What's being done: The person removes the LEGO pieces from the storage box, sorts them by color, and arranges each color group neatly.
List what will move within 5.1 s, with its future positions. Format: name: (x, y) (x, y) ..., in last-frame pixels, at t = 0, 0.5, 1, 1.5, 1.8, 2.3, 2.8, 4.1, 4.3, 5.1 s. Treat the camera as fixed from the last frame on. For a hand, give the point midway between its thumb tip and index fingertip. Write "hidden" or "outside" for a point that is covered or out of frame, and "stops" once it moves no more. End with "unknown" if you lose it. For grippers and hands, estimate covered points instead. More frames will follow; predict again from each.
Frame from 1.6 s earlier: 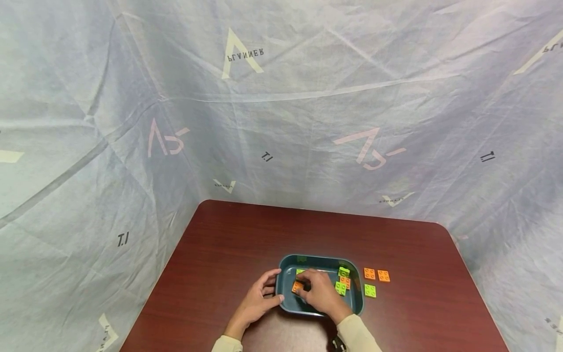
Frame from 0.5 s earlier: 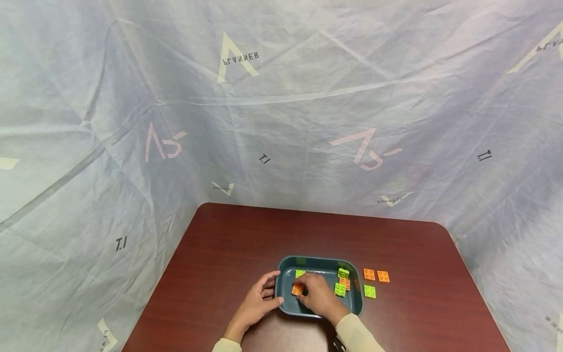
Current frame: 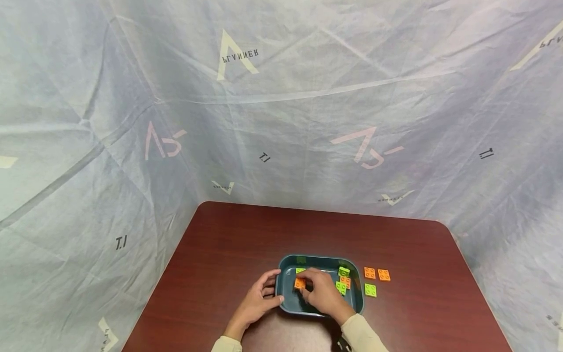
orange LEGO brick: (300, 284) (310, 278) (316, 278) (327, 278) (334, 279) (347, 280) (356, 282) (383, 289) (384, 290) (396, 281)
right hand: (298, 284) (307, 280) (312, 279) (325, 279) (333, 281) (346, 281) (355, 283) (382, 291) (383, 292) (397, 282)

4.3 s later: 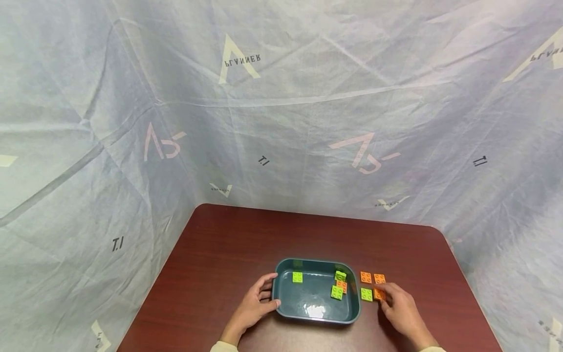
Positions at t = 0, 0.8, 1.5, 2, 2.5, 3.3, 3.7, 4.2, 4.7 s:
orange LEGO brick: (380, 294) (392, 285) stops
right hand: (379, 296) (393, 286) (395, 283) (395, 282) (379, 271) (330, 268) (317, 269) (302, 273) (294, 277)

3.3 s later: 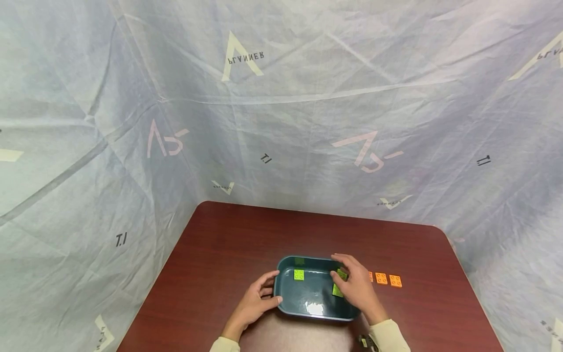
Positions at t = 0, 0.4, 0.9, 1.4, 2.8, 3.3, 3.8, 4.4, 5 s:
lime green LEGO brick: (299, 275) (299, 275) (299, 275) (299, 275) (301, 281) (305, 279) (310, 276) (326, 274) (349, 276)
right hand: (332, 266) (318, 267) (303, 271) (296, 274) (299, 283) (303, 279) (309, 277) (324, 275) (347, 278)

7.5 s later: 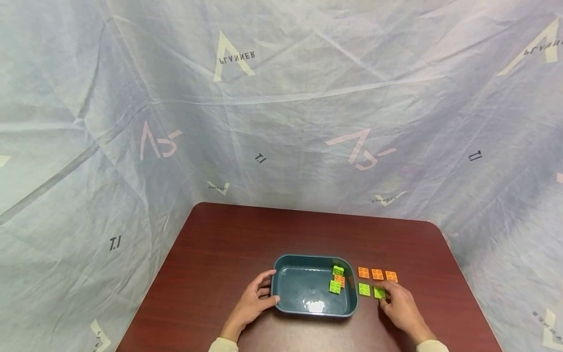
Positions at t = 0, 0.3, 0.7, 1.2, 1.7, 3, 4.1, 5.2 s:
right hand: (379, 295) (379, 295) (376, 292) (372, 283) (359, 277) (331, 289) stops

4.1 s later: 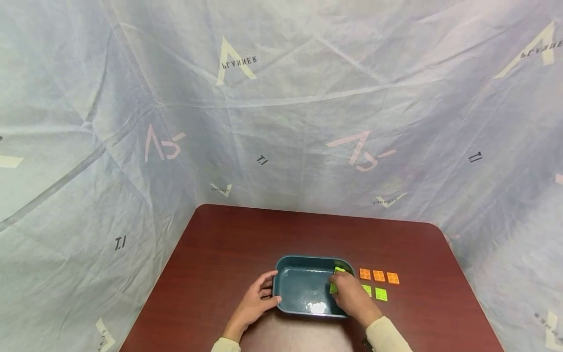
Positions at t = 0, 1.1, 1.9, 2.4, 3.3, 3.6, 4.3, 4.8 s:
lime green LEGO brick: (333, 288) (333, 286) (338, 281) (351, 281) (387, 286) (397, 290) (399, 297) (397, 297)
right hand: (331, 291) (329, 287) (334, 283) (348, 282) (385, 286) (394, 289) (396, 298) (394, 298)

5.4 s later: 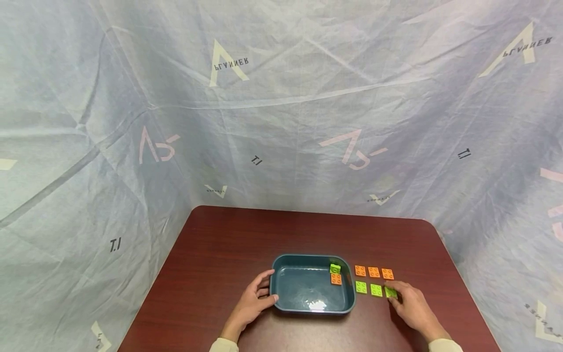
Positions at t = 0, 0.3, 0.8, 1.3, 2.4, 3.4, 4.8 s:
orange LEGO brick: (336, 279) (336, 279) (336, 279) (336, 279) hidden hidden (322, 280)
right hand: (388, 293) (386, 291) (379, 282) (357, 274) (326, 283) (321, 281) (320, 283)

